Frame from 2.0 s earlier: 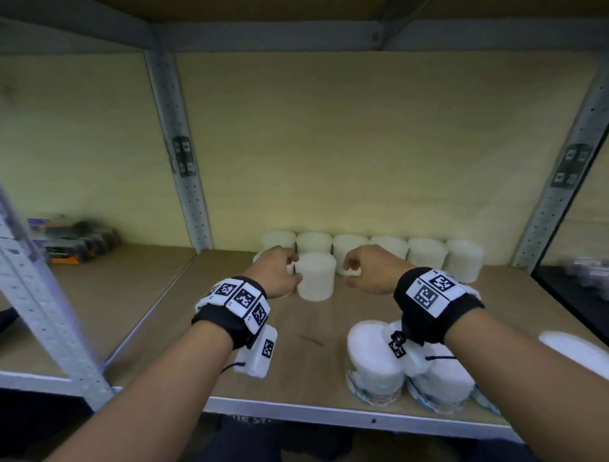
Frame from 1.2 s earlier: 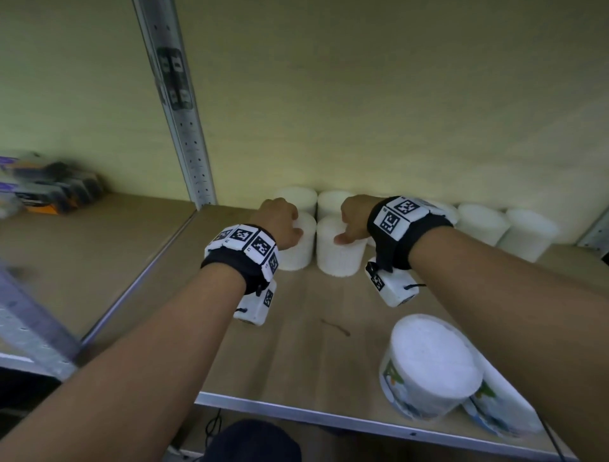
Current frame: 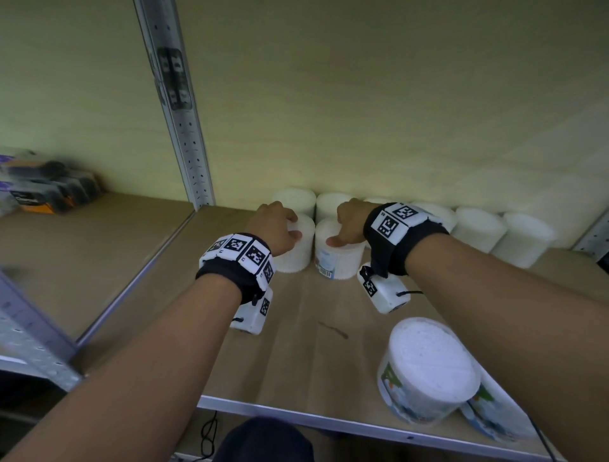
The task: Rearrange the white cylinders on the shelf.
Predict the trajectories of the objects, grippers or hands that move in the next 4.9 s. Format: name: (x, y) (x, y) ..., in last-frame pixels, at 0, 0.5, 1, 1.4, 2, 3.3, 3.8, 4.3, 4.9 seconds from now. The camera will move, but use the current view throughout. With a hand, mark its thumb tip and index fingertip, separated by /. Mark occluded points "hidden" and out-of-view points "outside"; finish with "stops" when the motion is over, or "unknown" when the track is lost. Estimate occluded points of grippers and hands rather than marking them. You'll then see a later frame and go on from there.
left hand: (300, 231)/(294, 216) (299, 230)/(294, 216) (299, 231)/(294, 217) (298, 231)/(295, 217) (294, 233)/(296, 218) (281, 232)/(303, 220) (306, 227)/(287, 217) (279, 230)/(303, 220) (298, 232)/(303, 218)
right hand: (323, 240)/(343, 222) (351, 242)/(330, 220) (324, 240)/(347, 229) (339, 245)/(339, 217) (338, 243)/(335, 214) (337, 243)/(341, 219) stops

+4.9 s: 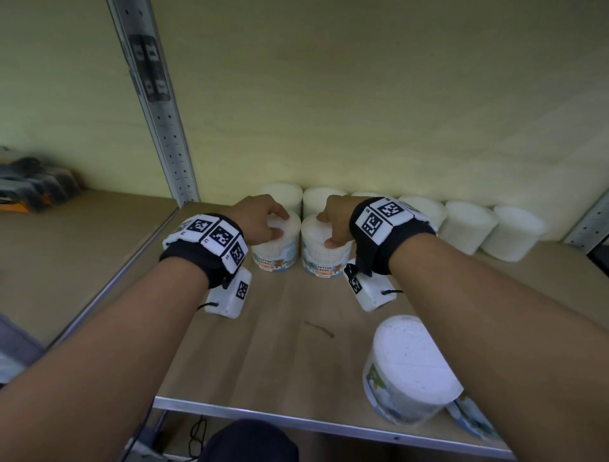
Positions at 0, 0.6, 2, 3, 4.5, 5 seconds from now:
white cotton swab tub: (276, 244) (258, 285) (256, 355) hidden hidden hidden
white cotton swab tub: (325, 248) (318, 285) (329, 363) hidden hidden hidden
white cotton swab tub: (467, 226) (467, 226) (467, 226) (482, 230) (477, 231) (476, 231)
left hand: (283, 229)/(288, 213) (265, 271)/(273, 252) (302, 288)/(312, 259) (495, 219)/(478, 210) (489, 221)/(475, 209) (489, 221)/(475, 210)
right hand: (322, 241)/(331, 217) (311, 288)/(320, 252) (373, 289)/(371, 262) (518, 216)/(528, 210) (511, 219)/(527, 210) (539, 225)/(512, 213)

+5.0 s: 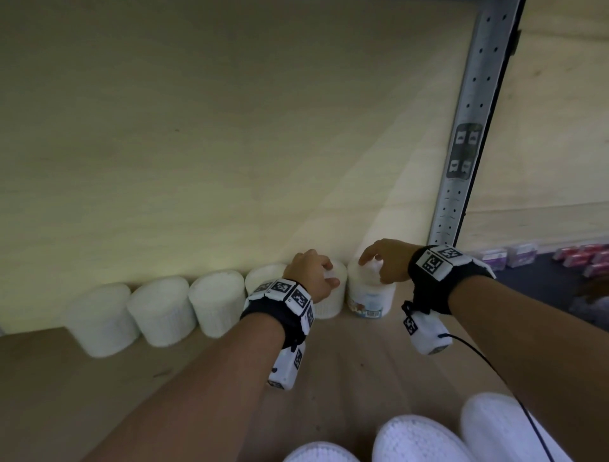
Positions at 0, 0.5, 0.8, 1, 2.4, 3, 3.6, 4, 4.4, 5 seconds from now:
white cotton swab tub: (329, 291) (329, 291) (330, 291) (330, 291) (327, 291) (330, 291) (326, 291) (330, 291) (326, 291) (335, 319)
white cotton swab tub: (370, 290) (370, 289) (371, 288) (370, 287) (371, 288) (371, 288) (372, 287) (371, 288) (371, 287) (383, 310)
left hand: (338, 278)/(328, 267) (337, 278)/(327, 267) (338, 278)/(328, 266) (337, 277)/(328, 265) (331, 282)/(334, 267) (340, 273)/(321, 263) (316, 275)/(336, 259) (339, 274)/(317, 262) (326, 277)/(329, 257) (342, 309)/(342, 284)
right hand: (381, 271)/(360, 262) (355, 274)/(372, 255) (370, 281)/(363, 261) (370, 275)/(362, 257) (375, 277)/(364, 255) (376, 274)/(371, 261) (374, 271)/(370, 262) (375, 274)/(371, 261) (374, 274)/(371, 264) (385, 295)/(376, 264)

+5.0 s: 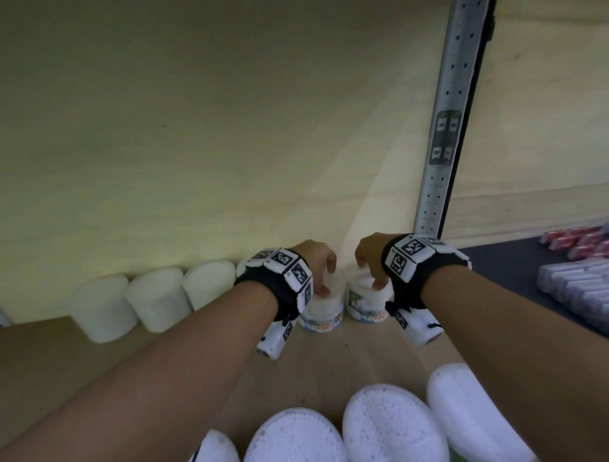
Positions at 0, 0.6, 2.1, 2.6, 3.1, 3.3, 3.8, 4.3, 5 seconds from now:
white cotton swab tub: (244, 268) (244, 268) (244, 268) (251, 286) stops
white cotton swab tub: (323, 303) (351, 370) (322, 374) stops
white cotton swab tub: (368, 293) (409, 347) hidden hidden hidden hidden hidden hidden hidden
left hand: (328, 293)/(329, 270) (357, 361)/(355, 323) (218, 268)/(210, 254) (223, 274)/(215, 261) stops
right hand: (372, 279)/(365, 250) (422, 348)/(410, 313) (248, 261)/(265, 250) (248, 275)/(267, 258) (268, 264)/(250, 259) (250, 266)/(260, 253) (248, 273)/(260, 255) (252, 267)/(258, 253) (259, 273)/(255, 254)

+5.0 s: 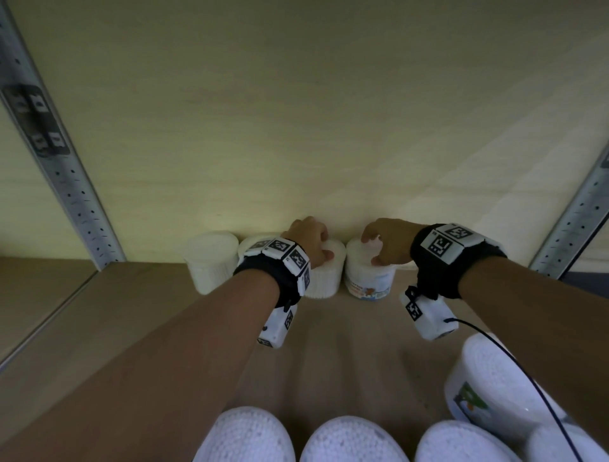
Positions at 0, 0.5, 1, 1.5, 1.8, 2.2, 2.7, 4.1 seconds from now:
left hand: (332, 251)/(323, 238) (331, 251)/(323, 238) (331, 251)/(323, 238) (332, 252)/(324, 238) (329, 254)/(329, 240) (311, 250)/(337, 244) (337, 250)/(318, 239) (312, 250)/(340, 245)
right hand: (371, 258)/(363, 237) (357, 255)/(376, 239) (363, 256)/(368, 234) (367, 261)/(366, 238) stops

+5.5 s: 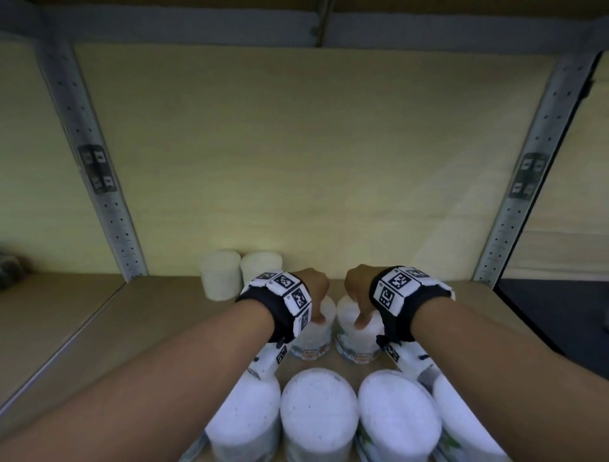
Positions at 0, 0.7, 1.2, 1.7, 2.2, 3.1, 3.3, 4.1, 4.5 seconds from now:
white cotton swab tub: (262, 266) (262, 266) (262, 266) (262, 266) (248, 275) (246, 275) (246, 275) (240, 276) (247, 276)
white cotton swab tub: (312, 331) (321, 347) (315, 349) stops
white cotton swab tub: (360, 331) (372, 351) (370, 355) stops
left hand: (318, 327)/(310, 301) (328, 348)/(320, 320) (278, 297)/(285, 287) (234, 260)/(234, 248) (230, 260)/(224, 250) stops
right hand: (356, 329)/(366, 304) (370, 358)/(369, 324) (340, 300)/(341, 293) (277, 257)/(277, 253) (255, 267)/(269, 255) (244, 268)/(265, 255) (247, 266)/(263, 248) (246, 267)/(269, 264) (262, 269)/(263, 251)

